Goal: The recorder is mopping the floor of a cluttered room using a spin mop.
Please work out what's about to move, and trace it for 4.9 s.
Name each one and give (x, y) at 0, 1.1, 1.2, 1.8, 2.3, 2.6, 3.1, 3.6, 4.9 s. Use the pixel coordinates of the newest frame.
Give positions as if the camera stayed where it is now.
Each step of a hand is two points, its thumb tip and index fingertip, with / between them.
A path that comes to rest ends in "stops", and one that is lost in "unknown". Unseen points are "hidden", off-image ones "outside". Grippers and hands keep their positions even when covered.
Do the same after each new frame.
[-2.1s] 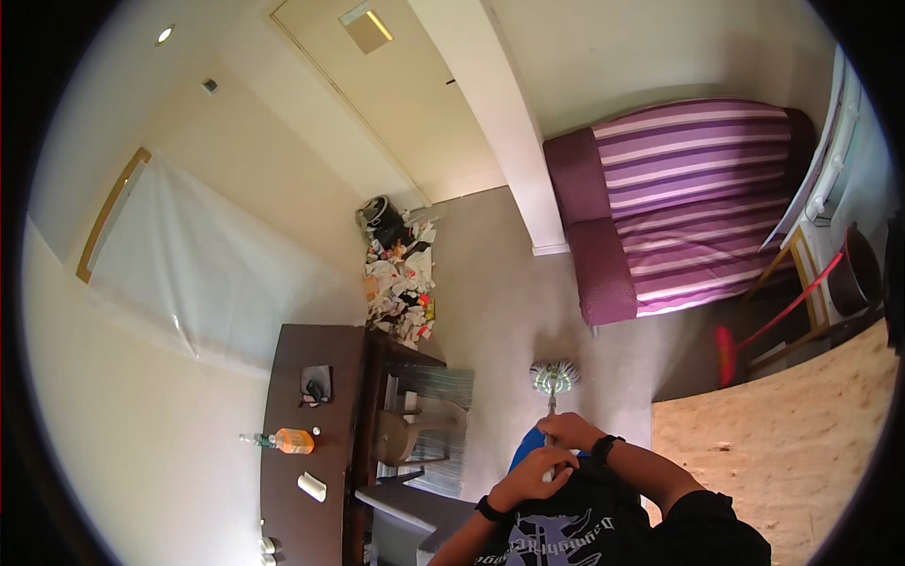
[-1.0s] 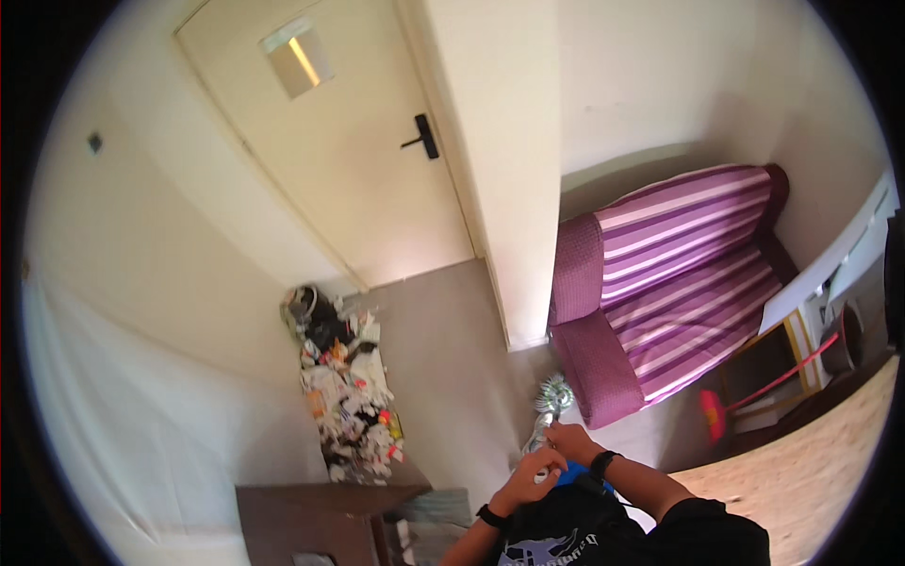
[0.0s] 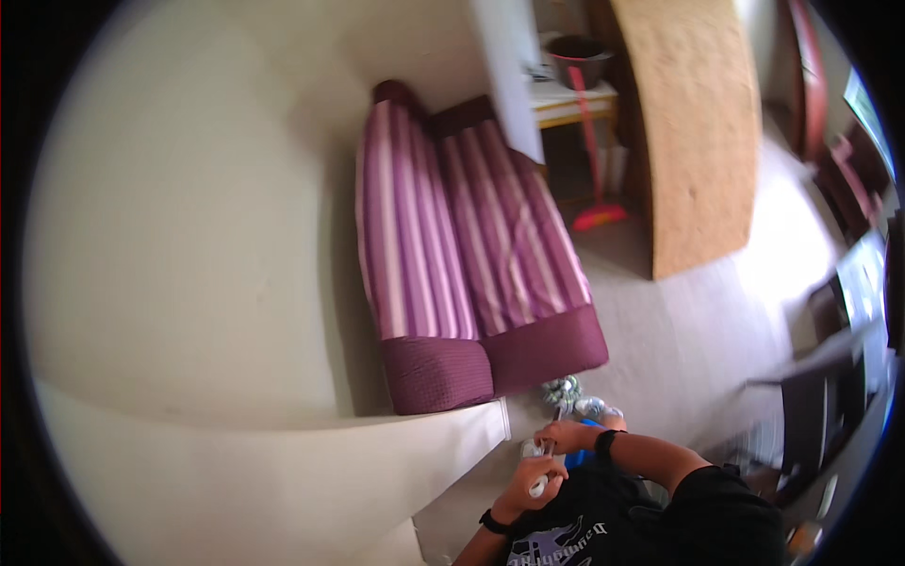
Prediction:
spin mop with green and white head: (563, 396) (617, 562) (617, 564) (733, 484) (753, 421) (816, 331) (830, 320) (859, 267) (857, 194)
left hand: (560, 479)/(562, 477) outside outside outside (756, 490)/(757, 487) (792, 455)/(798, 449) (835, 356)/(835, 351) (869, 318)/(867, 307) (868, 200)/(865, 196)
right hand: (546, 453)/(541, 447) (567, 545)/(583, 530) (567, 546)/(583, 531) (659, 512)/(669, 505) (720, 457)/(723, 448) (770, 401)/(772, 397) (793, 345)/(793, 338) (830, 306)/(831, 303) (845, 214)/(845, 214)

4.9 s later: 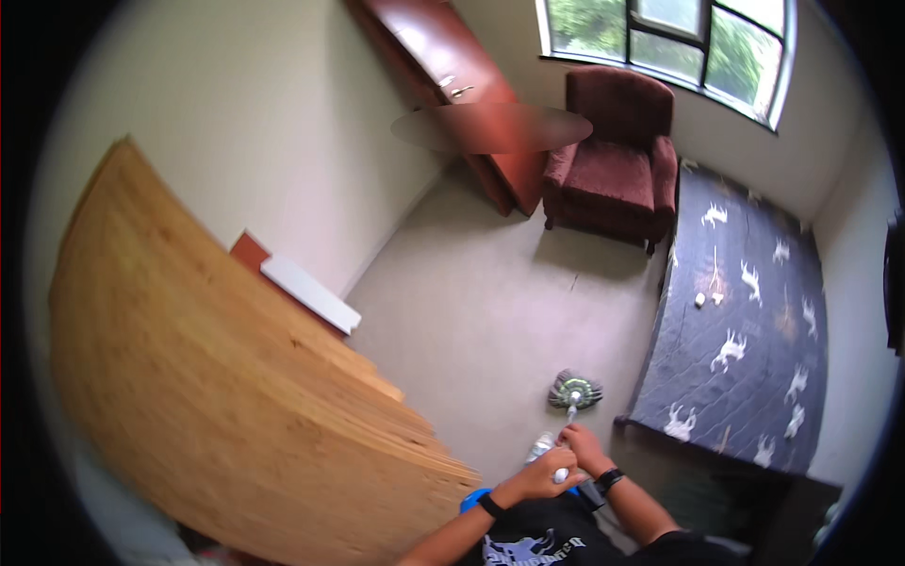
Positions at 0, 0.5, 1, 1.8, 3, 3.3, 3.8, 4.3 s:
spin mop with green and white head: (574, 396) (599, 342) (582, 287) (533, 177) (557, 272) (574, 399) (557, 472) (502, 514)
left hand: (583, 480)/(570, 477) (644, 391)/(626, 388) (669, 245)/(658, 252) (614, 164)/(611, 168) (556, 203)/(559, 209) (585, 257)/(591, 266) (566, 357)/(578, 365) (514, 485)/(535, 488)
right hand: (561, 444)/(562, 441) (590, 385)/(594, 387) (619, 309)/(621, 309) (579, 197)/(577, 195) (544, 280)/(535, 280) (572, 347)/(568, 349) (573, 412)/(570, 418) (546, 481)/(545, 485)

